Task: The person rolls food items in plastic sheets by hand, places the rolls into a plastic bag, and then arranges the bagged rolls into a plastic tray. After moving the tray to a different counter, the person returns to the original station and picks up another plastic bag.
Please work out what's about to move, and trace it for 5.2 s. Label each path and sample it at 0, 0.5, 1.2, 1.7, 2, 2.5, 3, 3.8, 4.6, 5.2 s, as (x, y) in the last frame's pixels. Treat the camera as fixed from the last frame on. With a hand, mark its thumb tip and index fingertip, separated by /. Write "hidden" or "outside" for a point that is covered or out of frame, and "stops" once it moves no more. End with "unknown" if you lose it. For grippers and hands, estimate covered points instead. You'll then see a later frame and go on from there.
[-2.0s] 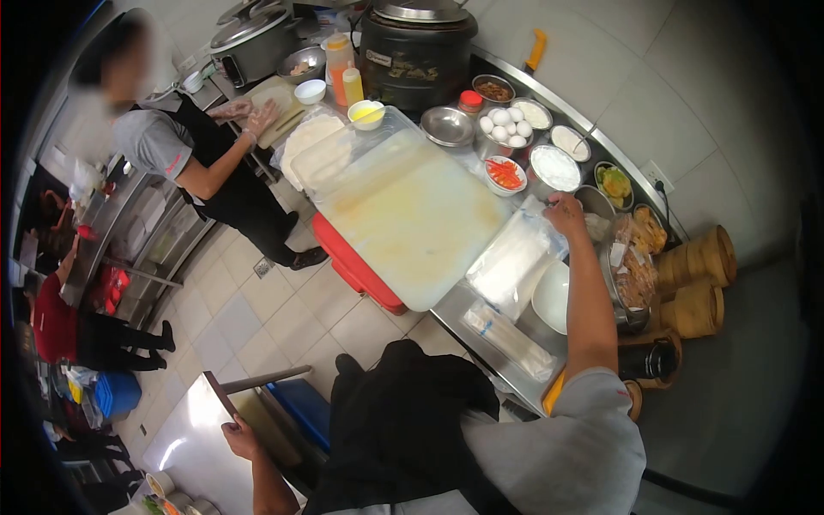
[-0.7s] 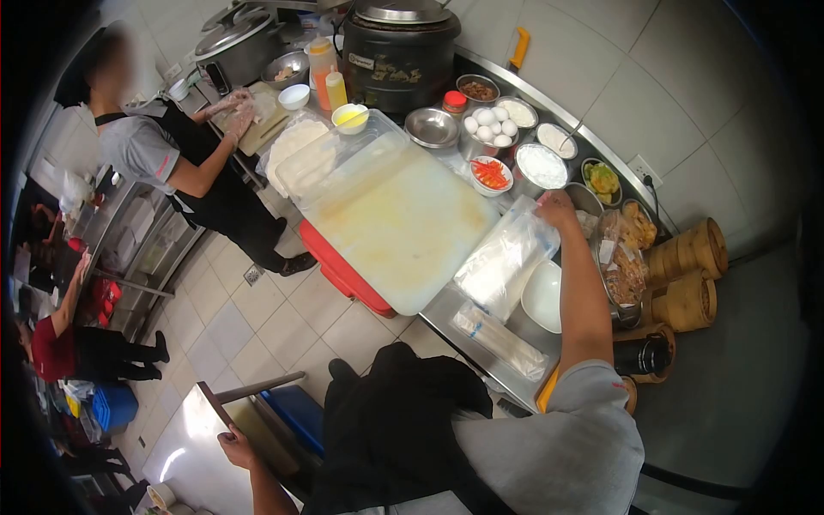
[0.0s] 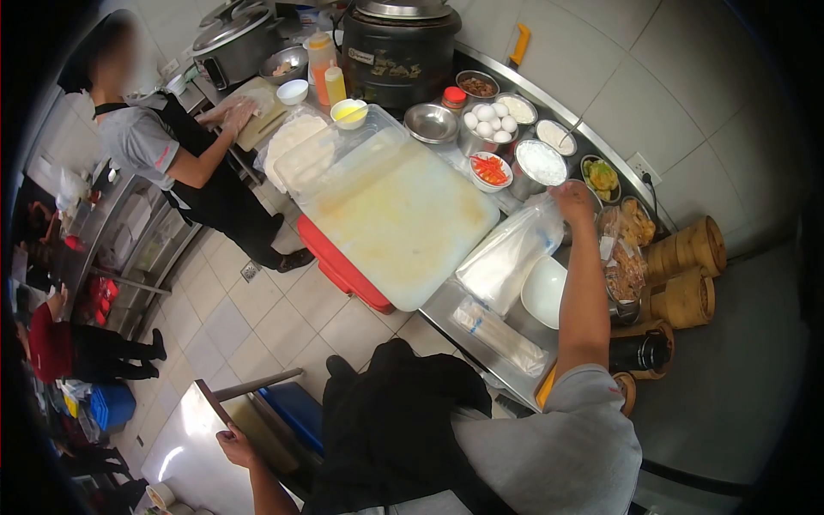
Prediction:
clear plastic sheet: (518, 245) (540, 230) (611, 218) (298, 290) (287, 302) (253, 251) (323, 221) (410, 217) (416, 211) (420, 220)
left hand: (229, 420)/(232, 434) (229, 421)/(232, 435) (228, 418)/(231, 425) (261, 308)/(287, 304) (254, 281)/(259, 278) (225, 266)/(238, 252) (286, 208)/(299, 192) (394, 152)/(392, 149) (401, 137)/(403, 130) (390, 205)/(398, 192)
right hand: (550, 185)/(560, 194) (595, 166)/(599, 176) (652, 286)/(650, 277) (272, 378)/(261, 370) (257, 381)/(251, 372) (297, 306)/(313, 265) (389, 248)/(414, 190) (457, 222)/(460, 229) (465, 214)/(468, 216) (465, 219)/(476, 218)

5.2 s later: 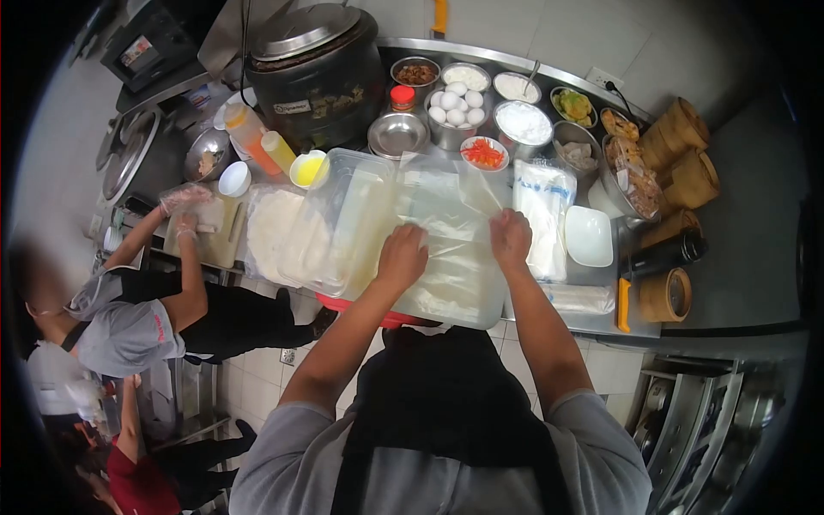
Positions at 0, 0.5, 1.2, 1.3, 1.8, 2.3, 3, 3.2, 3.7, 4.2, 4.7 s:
left hand: (423, 246)/(423, 229) (426, 265)/(412, 236) (428, 265)/(409, 233) (427, 264)/(409, 232) (416, 258)/(405, 235) (335, 317)/(341, 328) (343, 508)/(348, 509) outside outside outside outside
right hand: (495, 218)/(503, 212) (455, 271)/(463, 243) (456, 283)/(462, 257) (456, 285)/(464, 259) (458, 285)/(468, 258) (457, 277)/(450, 266) (398, 383)/(407, 373) (402, 418)/(406, 408) (429, 503)/(426, 495) (397, 502)/(396, 496) (374, 508)/(372, 503)

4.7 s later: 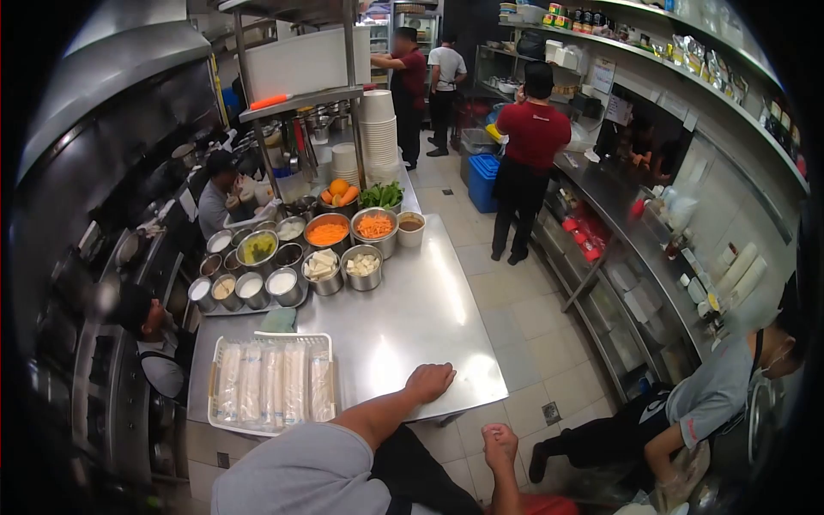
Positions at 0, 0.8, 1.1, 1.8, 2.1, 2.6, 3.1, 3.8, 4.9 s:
right hand: (484, 425)/(486, 426) (485, 504)/(481, 509) (482, 487)/(479, 493) (473, 497)/(476, 492) (474, 484)/(473, 488) (473, 504)/(472, 502) (439, 510)/(444, 511) outside outside

